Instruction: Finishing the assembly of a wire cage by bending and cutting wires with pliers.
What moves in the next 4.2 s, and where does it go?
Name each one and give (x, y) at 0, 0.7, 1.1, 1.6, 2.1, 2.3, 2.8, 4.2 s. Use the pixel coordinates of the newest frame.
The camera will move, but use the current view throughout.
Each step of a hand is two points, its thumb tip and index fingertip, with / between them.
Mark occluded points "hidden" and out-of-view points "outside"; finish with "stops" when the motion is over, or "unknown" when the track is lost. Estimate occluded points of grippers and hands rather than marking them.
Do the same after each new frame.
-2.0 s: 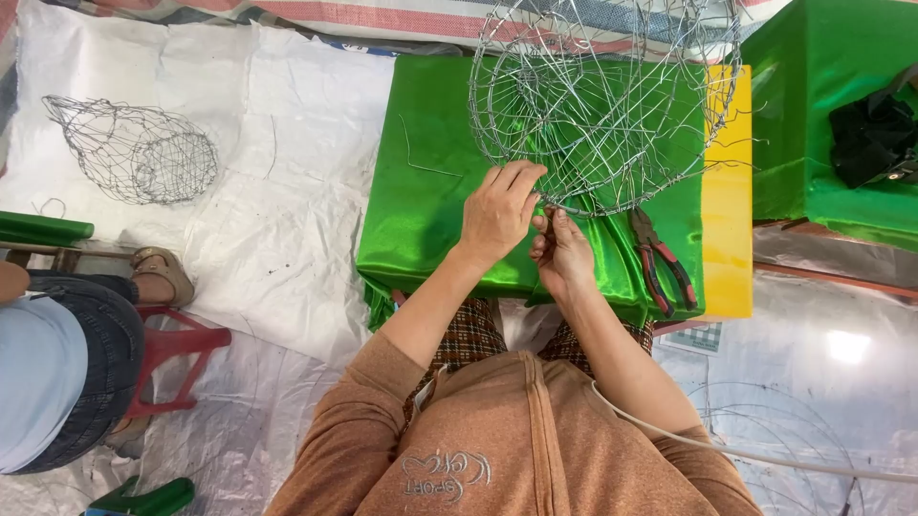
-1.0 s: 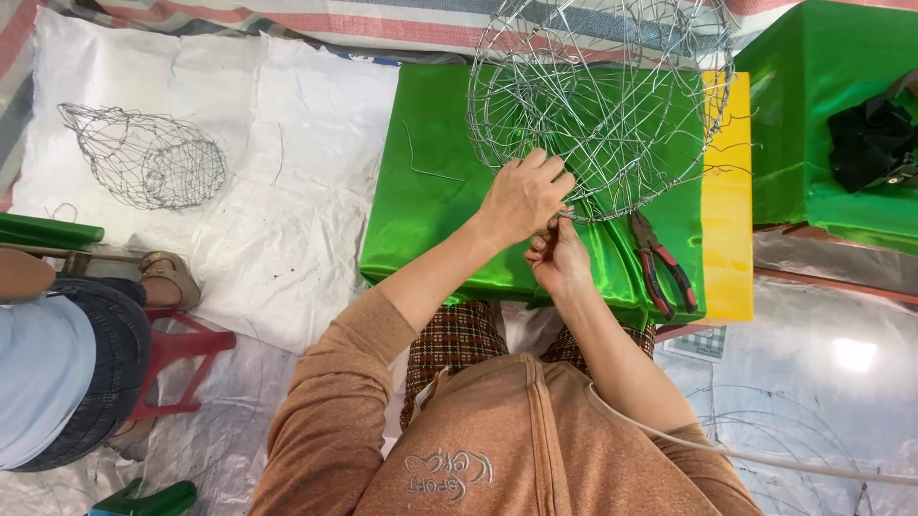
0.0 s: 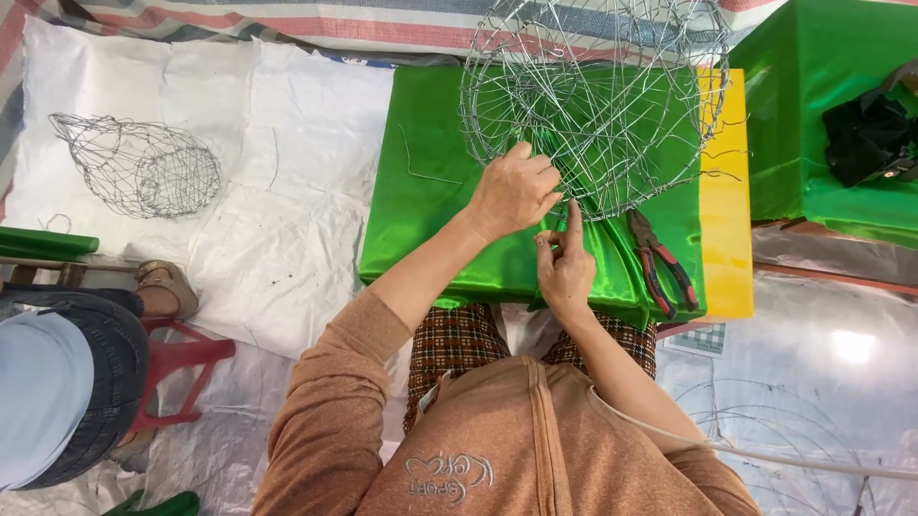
left hand: (558, 195)/(545, 188) (553, 182)/(541, 183) (549, 181)/(545, 186) (550, 177)/(547, 183) (551, 195)/(529, 189) (506, 182)/(513, 170) (536, 185)/(535, 169) (531, 185)/(525, 184)
right hand: (542, 241)/(574, 203) (545, 234)/(557, 200) (544, 228)/(552, 208) (550, 226)/(555, 205) (555, 229)/(559, 208) (554, 233)/(558, 211) (553, 204)/(568, 179) (546, 187)/(548, 187)

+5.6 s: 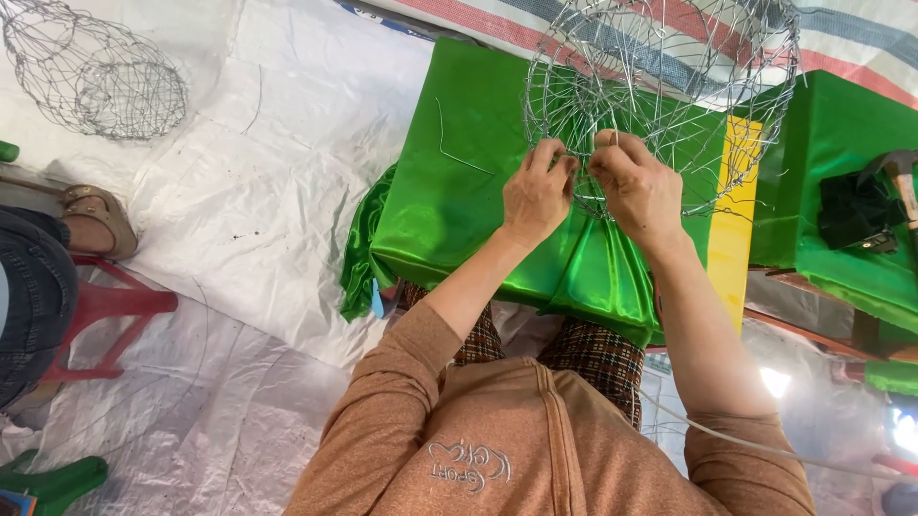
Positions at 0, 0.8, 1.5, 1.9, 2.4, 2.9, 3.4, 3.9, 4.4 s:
left hand: (572, 169)/(571, 166) (580, 173)/(577, 173) (581, 179)/(573, 183) (593, 184)/(587, 181) (599, 180)/(593, 179) (600, 178)/(594, 179) (574, 181)/(583, 156) (576, 178)/(580, 148) (573, 178)/(579, 147)
right hand: (590, 161)/(593, 162) (598, 175)/(608, 177) (584, 155)/(602, 159) (605, 157)/(616, 161) (647, 146)/(653, 156) (605, 152)/(610, 159) (593, 154)/(601, 161) (603, 158)/(613, 162) (587, 187)/(593, 187)

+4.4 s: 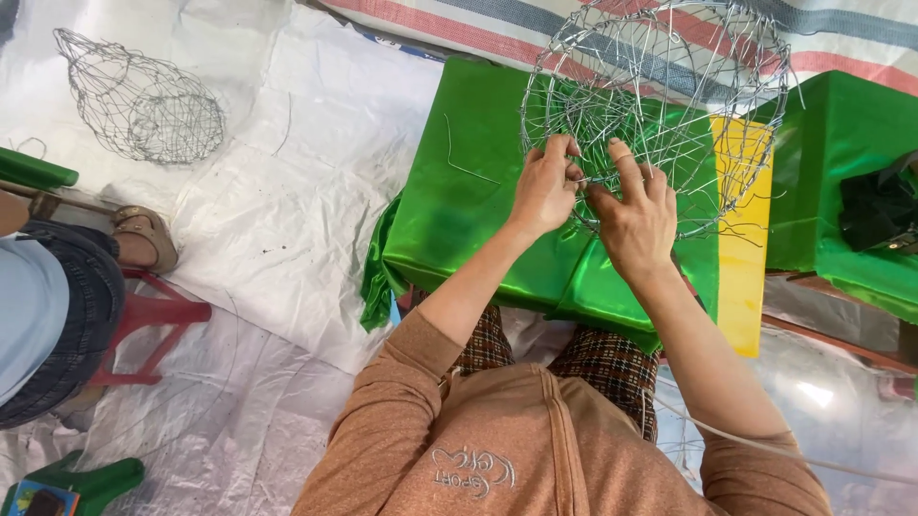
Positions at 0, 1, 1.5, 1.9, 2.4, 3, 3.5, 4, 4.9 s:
large wire cage: (653, 107) (663, 111) (663, 106) (662, 105) (657, 106) (662, 106) (664, 118) (660, 120) (656, 126)
left hand: (576, 186)/(579, 155) (586, 178)/(588, 171) (591, 172)/(587, 175) (590, 166)/(592, 170) (585, 175)/(582, 183) (595, 166)/(590, 175) (590, 179)/(579, 187) (603, 186)/(590, 193) (595, 225)/(599, 203)
right hand: (586, 193)/(592, 193) (587, 203)/(593, 193) (592, 190)/(602, 188) (592, 186)/(602, 187) (583, 188)/(599, 189) (598, 189)/(607, 186) (575, 257)/(577, 248) (587, 211)/(574, 232) (608, 228)/(614, 230)

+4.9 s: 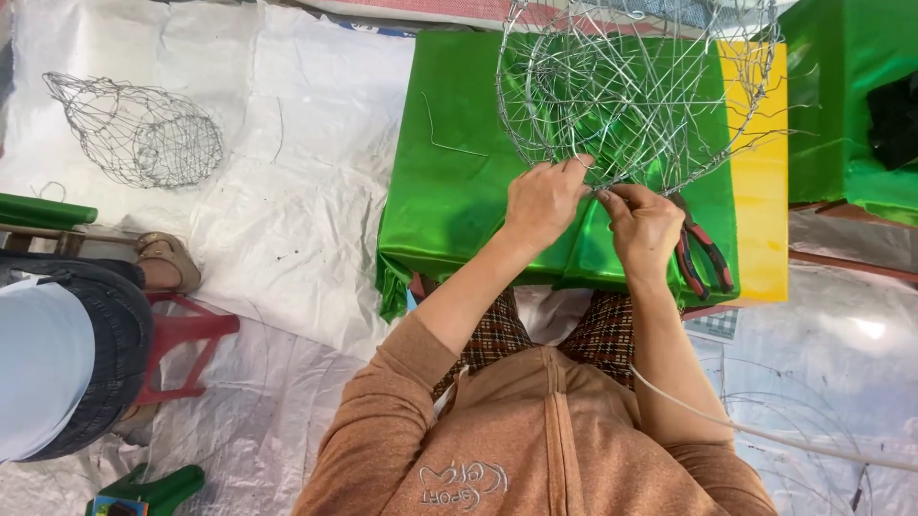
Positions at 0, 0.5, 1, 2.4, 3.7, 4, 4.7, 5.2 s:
large wire cage: (637, 72) (635, 75) (642, 80) (648, 99) (654, 89) (658, 88) (678, 95) (685, 98)
left hand: (586, 190)/(586, 165) (582, 186)/(582, 155) (596, 186)/(584, 162) (602, 196)/(572, 142) (602, 194)/(573, 136) (607, 187)/(577, 135) (610, 188)/(591, 138) (639, 173)/(685, 162)
right hand: (601, 190)/(608, 191) (604, 183)/(597, 205) (617, 197)/(623, 219) (610, 203)/(611, 223) (599, 212)/(635, 207) (612, 199)/(649, 219) (654, 211)/(656, 234) (672, 207)/(692, 229)

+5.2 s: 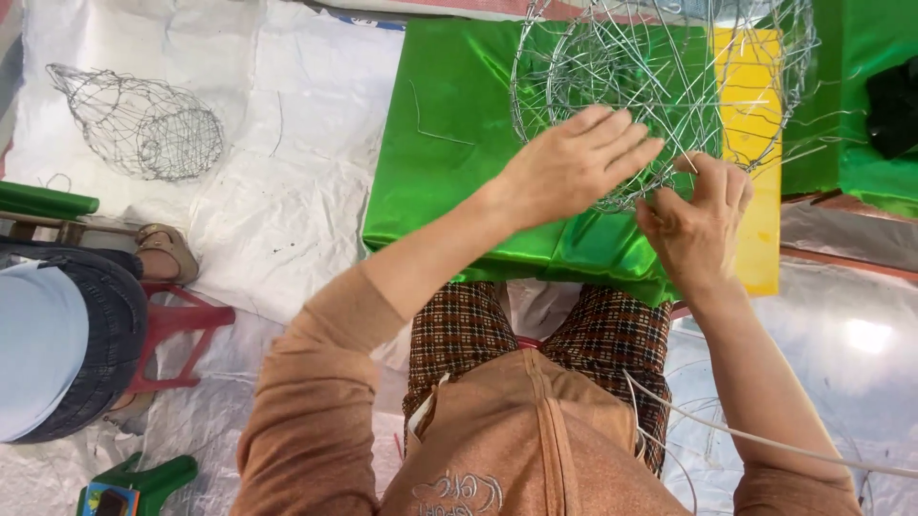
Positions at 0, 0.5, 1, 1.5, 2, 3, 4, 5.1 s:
large wire cage: (660, 79) (667, 80) (676, 85) (665, 90) (656, 82) (641, 92) (640, 91) (632, 88)
left hand: (611, 156)/(657, 143) (642, 149)/(631, 139) (658, 207)/(673, 189) (641, 201)/(644, 181) (632, 198)/(653, 170) (613, 176)/(610, 153) (594, 187)/(587, 171) (569, 188)/(579, 138)
right hand: (649, 193)/(668, 215) (675, 194)/(691, 221) (674, 205)/(688, 230) (675, 204)/(689, 232) (671, 197)/(688, 224) (650, 208)/(660, 236) (626, 212)/(642, 243) (608, 208)/(625, 231)

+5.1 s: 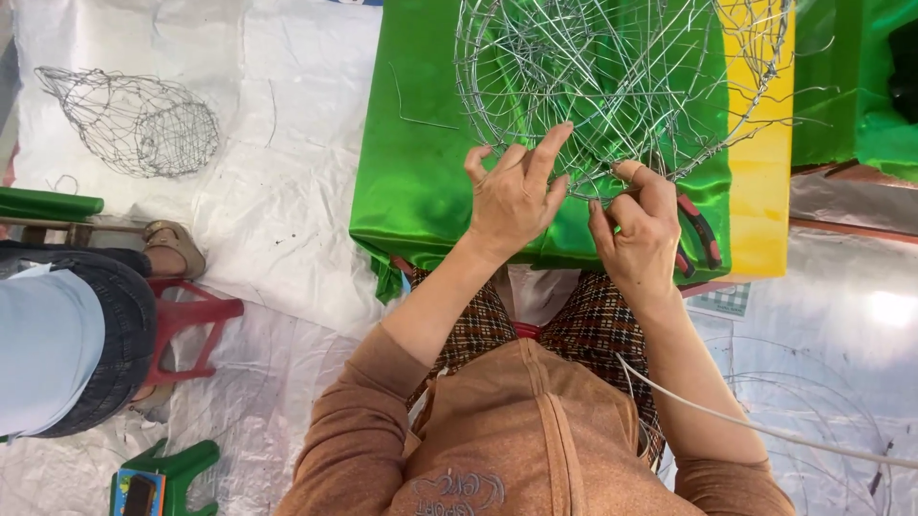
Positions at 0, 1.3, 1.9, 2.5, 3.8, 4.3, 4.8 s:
large wire cage: (620, 64) (599, 64) (596, 64) (599, 62) (614, 69) (617, 67) (617, 62)
left hand: (557, 175)/(563, 123) (534, 166)/(526, 121) (550, 148)/(522, 89) (544, 159)/(571, 146) (565, 170)/(574, 156) (573, 198)/(578, 169) (595, 186)/(600, 173)
right hand: (597, 198)/(616, 222) (563, 209)/(577, 231) (557, 203)/(575, 225) (559, 204)/(578, 226) (589, 203)/(604, 208) (588, 197)/(603, 199) (585, 198)/(610, 208)

